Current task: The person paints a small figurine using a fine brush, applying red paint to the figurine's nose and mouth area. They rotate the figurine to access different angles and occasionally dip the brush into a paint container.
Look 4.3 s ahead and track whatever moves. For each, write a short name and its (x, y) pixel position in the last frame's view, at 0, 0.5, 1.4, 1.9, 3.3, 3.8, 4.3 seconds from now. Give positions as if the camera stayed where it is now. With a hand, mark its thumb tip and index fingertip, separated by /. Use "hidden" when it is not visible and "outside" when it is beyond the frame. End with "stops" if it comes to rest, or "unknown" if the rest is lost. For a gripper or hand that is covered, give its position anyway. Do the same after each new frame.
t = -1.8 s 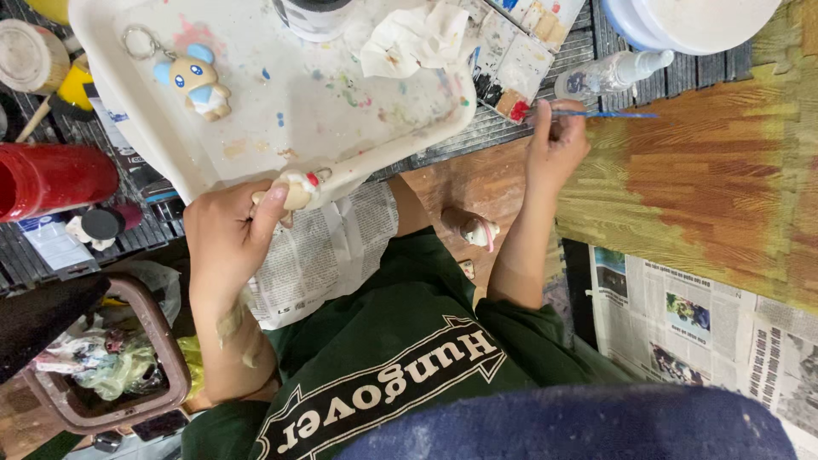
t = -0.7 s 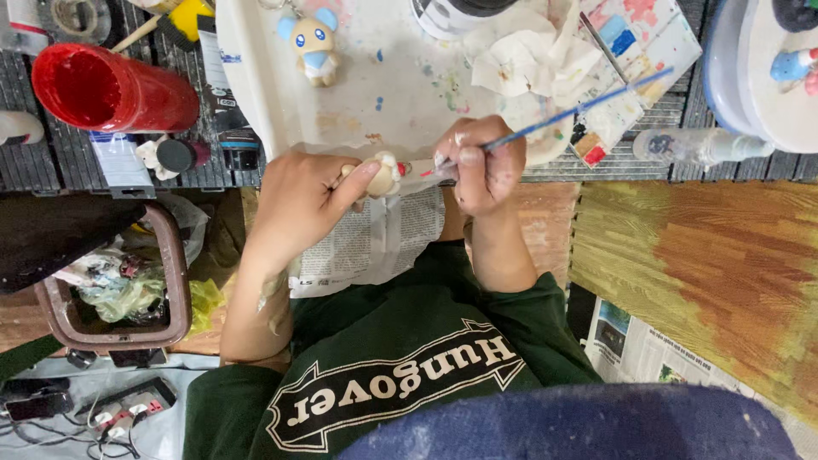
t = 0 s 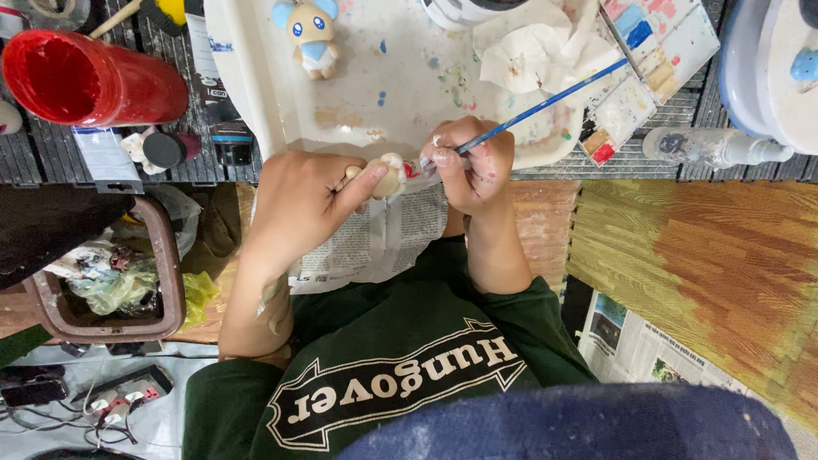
fine blue paintbrush: (524, 116) (525, 114) (527, 101) (506, 88) (493, 86) (498, 173) (469, 172)
left hand: (383, 169)/(367, 195) (386, 171)/(361, 195) (386, 176)/(365, 191) (389, 178)/(367, 191) (393, 185)/(363, 198) (379, 177)/(375, 163) (385, 195)/(374, 147)
right hand: (439, 145)/(440, 148) (439, 147)/(442, 149) (437, 134)/(443, 135) (444, 130)/(444, 131) (432, 126)/(437, 134) (459, 126)/(449, 115) (416, 160)/(444, 150)

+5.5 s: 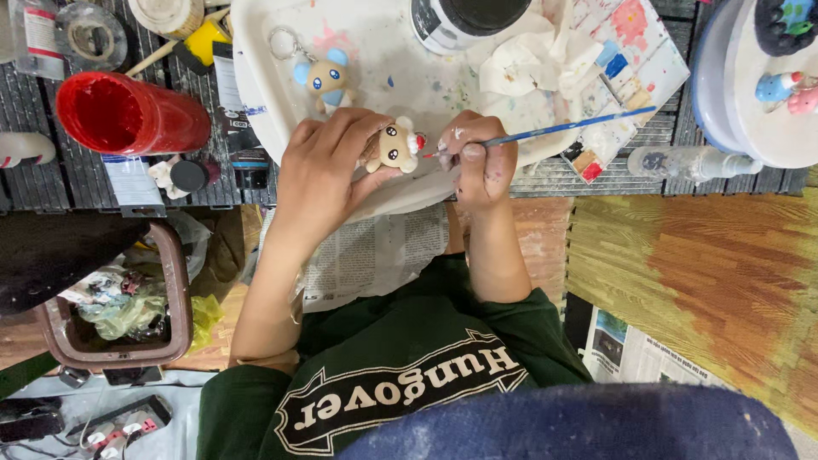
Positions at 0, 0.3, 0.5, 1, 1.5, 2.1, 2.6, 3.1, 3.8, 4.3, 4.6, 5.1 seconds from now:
fine blue paintbrush: (542, 132) (539, 138) (537, 135) (531, 131) (547, 128) (532, 128) (532, 139) (530, 143) (542, 134) (538, 135) (538, 137) (548, 132)
right hand: (472, 144)/(459, 140) (468, 145)/(455, 142) (468, 144)/(454, 140) (460, 138)/(450, 135) (478, 131)/(475, 123) (453, 129)/(462, 142) (460, 130)/(465, 137) (453, 133)/(460, 147) (462, 132)/(469, 137) (457, 133)/(464, 138) (457, 133)/(463, 136) (468, 131)/(472, 137)

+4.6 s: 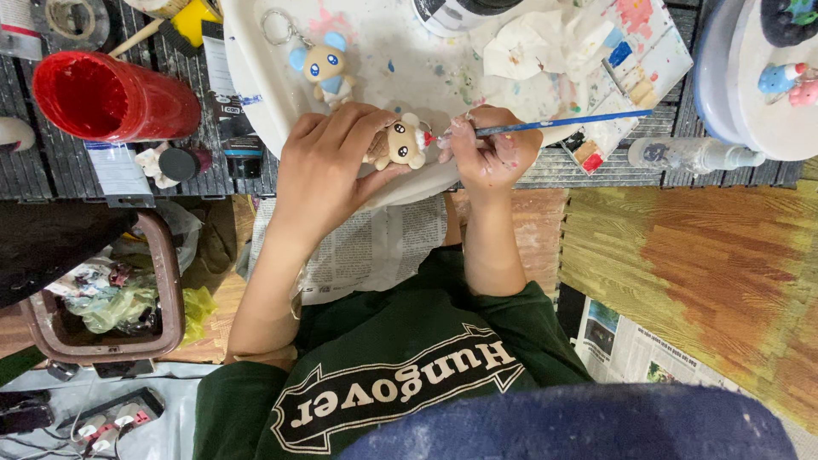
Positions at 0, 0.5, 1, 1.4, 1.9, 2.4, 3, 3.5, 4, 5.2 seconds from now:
fine blue paintbrush: (542, 124) (553, 118) (562, 104) (549, 99) (550, 98) (562, 102) (545, 115) stops
left hand: (405, 174)/(386, 117) (403, 173)/(385, 116) (401, 171)/(390, 115) (395, 171)/(395, 118) (393, 171)/(397, 120) (385, 161)/(388, 125) (391, 160)/(375, 131) stops
right hand: (458, 119)/(464, 123) (469, 117)/(474, 123) (484, 106)/(482, 119) (462, 113)/(467, 121) (465, 110)/(471, 125) (502, 111)/(490, 103) (467, 119)/(486, 111) (463, 119)/(481, 109) (463, 117)/(478, 114) (467, 123)/(481, 109)

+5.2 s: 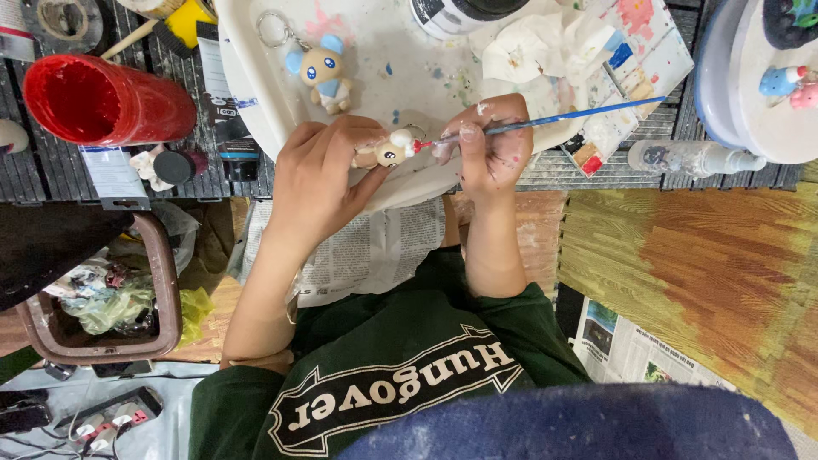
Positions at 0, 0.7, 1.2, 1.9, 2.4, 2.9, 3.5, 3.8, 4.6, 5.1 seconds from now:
cream figurine with white ears and red top: (389, 151) (389, 150) (389, 148) (393, 139) (383, 153) (379, 156) (373, 170) (380, 170) (368, 171) (377, 169)
fine blue paintbrush: (543, 120) (542, 119) (547, 119) (549, 122) (560, 125) (549, 145) (498, 222) (578, 188) (659, 193) (665, 187)
left hand: (389, 163)/(371, 131) (391, 164)/(373, 129) (391, 165)/(375, 125) (398, 168)/(374, 111) (379, 155)/(374, 152) (393, 175)/(383, 147) (361, 173)/(385, 166) (375, 171)/(397, 186) (358, 158)/(379, 175) (371, 157)/(388, 187)
right hand: (468, 125)/(482, 111) (468, 121)/(477, 116) (480, 120)/(490, 111) (487, 116)/(482, 107) (511, 113)/(504, 109) (486, 137)/(496, 129) (457, 203)/(476, 173) (575, 165)/(566, 142) (625, 168)/(629, 167) (629, 155)/(632, 156)

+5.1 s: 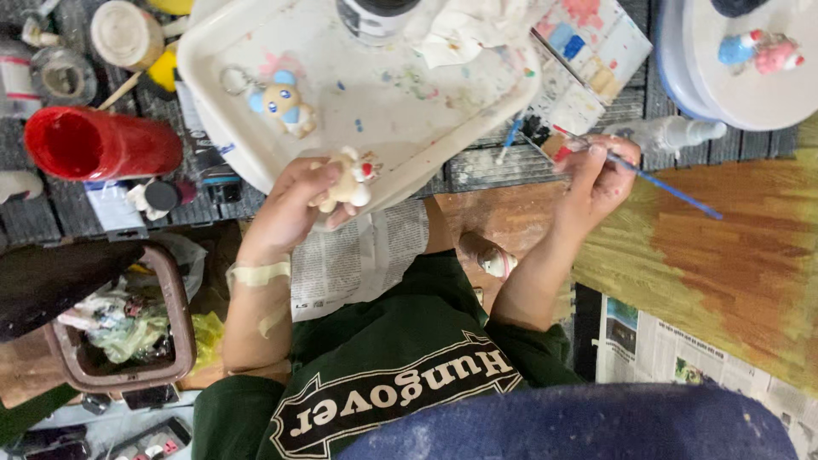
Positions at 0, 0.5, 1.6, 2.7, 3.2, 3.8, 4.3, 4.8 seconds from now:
cream figurine with white ears and red top: (343, 181) (342, 186) (340, 179) (344, 180) (347, 181) (363, 192) stops
fine blue paintbrush: (636, 171) (524, 155) (484, 146) (491, 139) (500, 99) (499, 80) (527, 95) (518, 189)
left hand: (335, 170)/(356, 198) (333, 172)/(353, 201) (328, 165)/(355, 193) (330, 166)/(358, 194) (337, 170)/(359, 198) (378, 211)/(374, 186) stops
right hand: (596, 144)/(600, 144) (418, 180)/(417, 166) (389, 156)/(392, 145) (393, 150)/(397, 144) (413, 127)/(408, 122) (437, 134)/(425, 136) (449, 146)/(437, 145) (421, 188)/(419, 171)

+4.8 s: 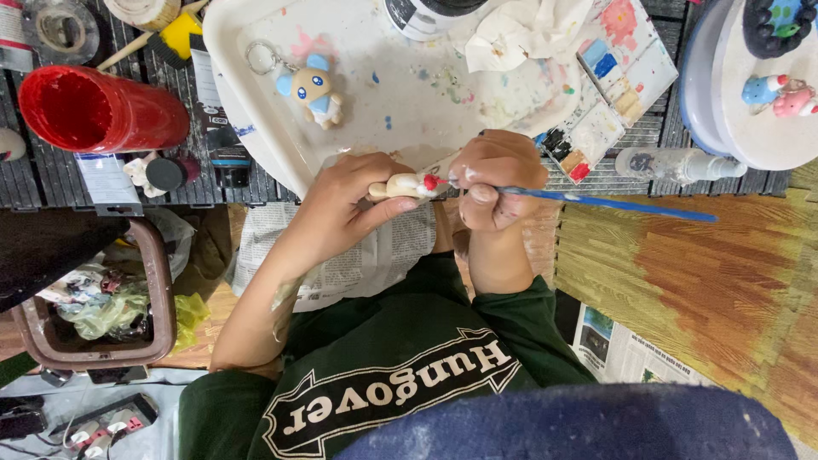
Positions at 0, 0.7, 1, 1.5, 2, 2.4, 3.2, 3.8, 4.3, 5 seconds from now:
cream figurine with white ears and red top: (404, 187) (402, 185) (402, 185) (402, 185) (403, 183) (395, 180) (400, 189) (393, 200) stops
fine blue paintbrush: (575, 198) (575, 197) (570, 199) (583, 168) (594, 182) (516, 257) (567, 221) (544, 251) (552, 146) (526, 184)
left hand: (417, 208)/(413, 183) (416, 208)/(411, 181) (414, 206)/(409, 181) (414, 207)/(409, 182) (404, 199)/(401, 160) (393, 194)/(392, 151) (393, 195)/(391, 160) (380, 191)/(384, 172) (382, 192)/(390, 171) (381, 190)/(392, 172)
right hand: (476, 188)/(468, 171) (481, 184)/(472, 167) (474, 189)/(465, 175) (488, 163)/(478, 159) (532, 166)/(527, 152) (462, 214)/(464, 199) (504, 203)/(500, 190) (478, 231)/(470, 212) (479, 172)/(466, 171) (489, 175)/(477, 177)

